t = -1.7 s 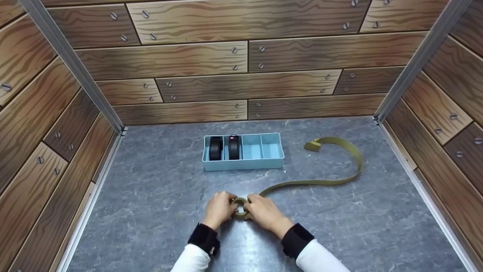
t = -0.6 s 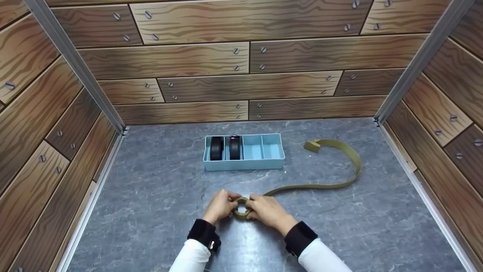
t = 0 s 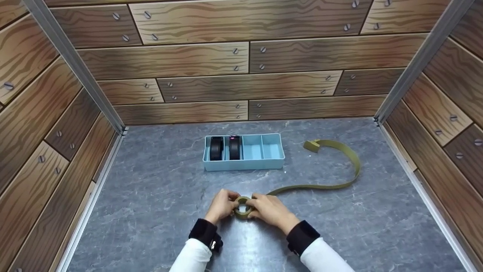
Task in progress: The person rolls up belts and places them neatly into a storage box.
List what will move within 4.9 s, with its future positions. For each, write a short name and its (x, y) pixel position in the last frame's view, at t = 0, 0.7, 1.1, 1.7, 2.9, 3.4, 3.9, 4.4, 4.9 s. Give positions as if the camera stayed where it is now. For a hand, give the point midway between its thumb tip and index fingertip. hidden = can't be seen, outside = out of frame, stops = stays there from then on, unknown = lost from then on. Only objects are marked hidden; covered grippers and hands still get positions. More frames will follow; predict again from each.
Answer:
olive green belt: (309, 187) (309, 188) (308, 188) (308, 187) (306, 190) (306, 193) (306, 193) (303, 195) (301, 195)

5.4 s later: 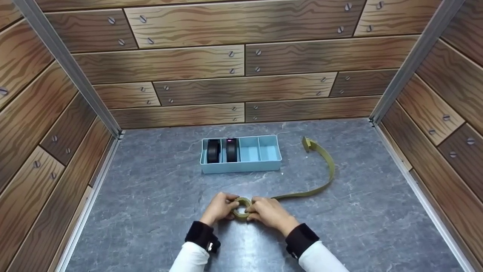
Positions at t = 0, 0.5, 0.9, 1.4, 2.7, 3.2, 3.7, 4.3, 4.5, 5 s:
olive green belt: (297, 195) (296, 195) (294, 191) (292, 194) (286, 191) (279, 185) (276, 184) (274, 186) stops

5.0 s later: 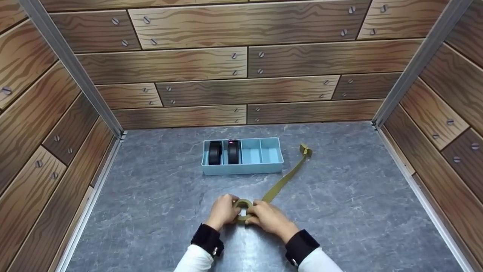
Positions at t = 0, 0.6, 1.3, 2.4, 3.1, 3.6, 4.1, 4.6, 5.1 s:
olive green belt: (274, 190) (272, 194) (271, 193) (271, 196) (270, 197) (270, 199) (269, 199) (254, 212) (253, 212)

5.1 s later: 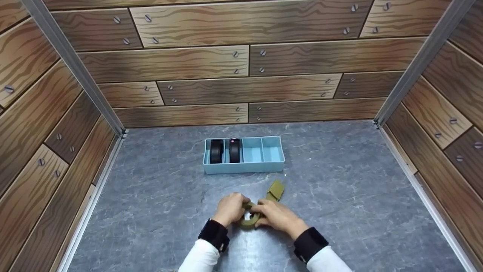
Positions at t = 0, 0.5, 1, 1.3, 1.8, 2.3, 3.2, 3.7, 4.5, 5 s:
olive green belt: (254, 211) (253, 210) (253, 210) (252, 210) (251, 210) (249, 202) (247, 191) (248, 188) (253, 186) (259, 183)
left hand: (253, 208) (253, 210) (249, 210) (249, 210) (246, 210) (248, 203) (246, 191) (244, 188) (238, 182) (218, 173)
right hand: (260, 223) (261, 225) (259, 225) (259, 223) (258, 226) (262, 199) (259, 191) (261, 187) (265, 181) (270, 178)

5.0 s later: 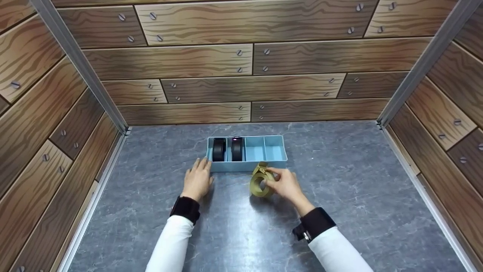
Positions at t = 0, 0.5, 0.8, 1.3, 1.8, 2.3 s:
olive green belt: (261, 182) (263, 162) (262, 148) (260, 150) stops
light blue divided storage box: (246, 154) (246, 154) (247, 157) (250, 159) (253, 164) (253, 164)
left hand: (220, 171) (222, 174) (224, 179) (225, 183) stops
right hand: (272, 177) (273, 159) (272, 146) (269, 152) (268, 164) (265, 163)

